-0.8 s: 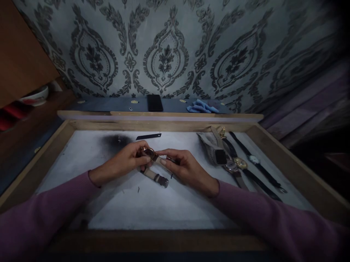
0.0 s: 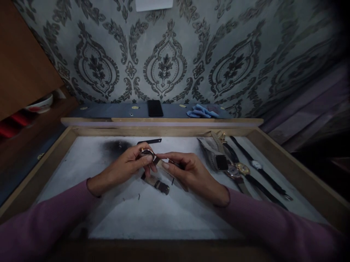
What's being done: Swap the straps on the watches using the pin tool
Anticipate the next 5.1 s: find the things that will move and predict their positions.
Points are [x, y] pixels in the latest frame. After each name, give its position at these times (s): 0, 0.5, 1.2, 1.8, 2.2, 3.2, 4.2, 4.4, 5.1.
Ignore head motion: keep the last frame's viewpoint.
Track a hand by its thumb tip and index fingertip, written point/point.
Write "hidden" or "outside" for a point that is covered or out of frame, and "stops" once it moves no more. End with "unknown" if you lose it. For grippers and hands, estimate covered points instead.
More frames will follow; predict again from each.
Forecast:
thin metal pin tool: [173, 162] [175, 163] [176, 165] [178, 160] [179, 162] [180, 166] [180, 166] [180, 167] [182, 164]
left hand: [157, 156]/[154, 160] [159, 154]/[156, 157] [157, 158]/[154, 159] [159, 160]/[155, 165] [157, 157]/[156, 164] [157, 163]/[156, 166] stops
right hand: [161, 164]/[152, 158] [163, 165]/[154, 159] [162, 166]/[152, 161] [166, 163]/[156, 155] [166, 164]/[155, 158] [167, 167]/[154, 159] [168, 167]/[155, 159] [167, 167]/[155, 159] [170, 163]/[158, 156]

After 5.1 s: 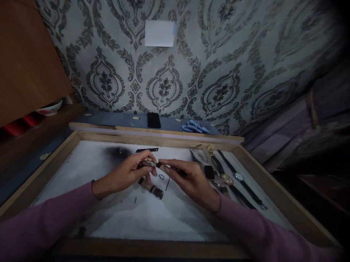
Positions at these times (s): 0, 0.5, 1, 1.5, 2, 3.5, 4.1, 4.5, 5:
long beige watch strap: [164, 168] [164, 168] [164, 170] [164, 171] [161, 173] stops
thin metal pin tool: [176, 170] [176, 170] [176, 171] [175, 172] [173, 173] [169, 172] [166, 172] [165, 170] [162, 169]
left hand: [157, 168]/[156, 167] [156, 168]/[156, 166] [155, 170]/[156, 168] [157, 170]/[155, 169] [160, 171]/[156, 171] [159, 174]/[153, 176] [157, 174]/[153, 174] stops
right hand: [166, 169]/[156, 162] [166, 170]/[156, 162] [165, 170]/[154, 163] [163, 172]/[153, 165] [163, 173]/[152, 166] [160, 175]/[156, 176] [159, 174]/[156, 175] [162, 171]/[158, 171] [161, 170]/[156, 171]

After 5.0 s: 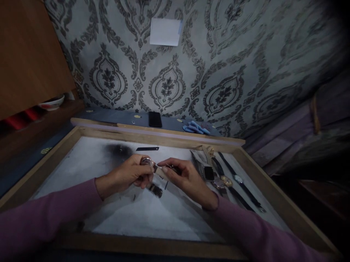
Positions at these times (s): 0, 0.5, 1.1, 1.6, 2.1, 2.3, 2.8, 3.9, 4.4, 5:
long beige watch strap: [161, 173] [160, 172] [161, 170] [162, 169] [164, 169] [164, 169] [164, 170] [162, 171] [161, 173] [174, 184]
thin metal pin tool: [163, 167] [171, 169] [173, 168] [175, 167] [175, 167] [176, 167] [176, 168] [170, 170] [170, 171] [170, 166]
left hand: [156, 172]/[151, 173] [158, 170]/[153, 175] [160, 165]/[156, 171] [160, 169]/[156, 171] [157, 174]/[157, 172] [157, 174]/[156, 172] [157, 175]/[157, 172] [161, 172]/[154, 171] [156, 174]/[153, 173] [159, 175]/[154, 172]
right hand: [162, 168]/[156, 169] [159, 171]/[155, 169] [161, 170]/[155, 167] [162, 169]/[157, 165] [163, 169]/[157, 166] [163, 169]/[157, 165] [163, 170]/[156, 166] [161, 173]/[153, 169] [159, 173]/[154, 170] [168, 167]/[165, 162]

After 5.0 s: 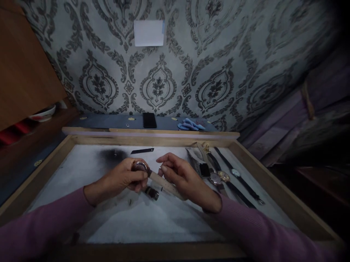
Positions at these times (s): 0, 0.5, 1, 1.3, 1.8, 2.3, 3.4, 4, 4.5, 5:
long beige watch strap: [166, 185] [167, 187] [167, 184] [165, 180] [155, 178] [154, 177] [158, 182] stops
thin metal pin tool: [161, 167] [160, 170] [164, 166] [165, 165] [154, 173] [151, 176] [154, 172] stops
right hand: [159, 168]/[157, 164] [157, 171]/[158, 174] [161, 168]/[164, 167] [161, 165]/[167, 171] [156, 173]/[159, 180] [155, 177]/[159, 185] [155, 170]/[159, 177] [154, 170]/[157, 176] [154, 171]/[155, 177] [154, 171]/[157, 179]

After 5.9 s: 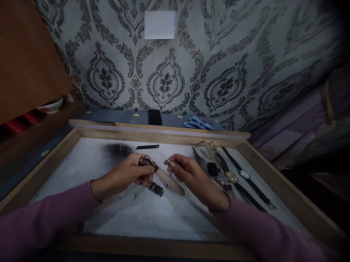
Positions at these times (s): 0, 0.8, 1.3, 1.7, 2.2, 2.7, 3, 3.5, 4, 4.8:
long beige watch strap: [169, 181] [164, 176] stops
thin metal pin tool: [167, 160] [163, 165] [163, 168] [163, 168] stops
right hand: [167, 161]/[166, 167] [164, 167]/[167, 177] [161, 168]/[165, 177] [161, 169]/[164, 177] [161, 169]/[164, 177] [160, 171]/[163, 178] [160, 171]/[163, 179] [160, 172]/[163, 180] [161, 172]/[164, 182] [163, 172]/[164, 183]

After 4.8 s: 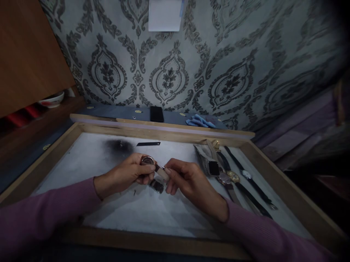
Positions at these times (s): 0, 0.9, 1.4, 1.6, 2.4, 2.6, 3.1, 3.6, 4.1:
left hand: [160, 169]/[152, 174] [157, 169]/[151, 176] [156, 170]/[150, 175] [155, 170]/[150, 173] [155, 170]/[151, 172] [155, 170]/[150, 173] [154, 171]/[150, 172] stops

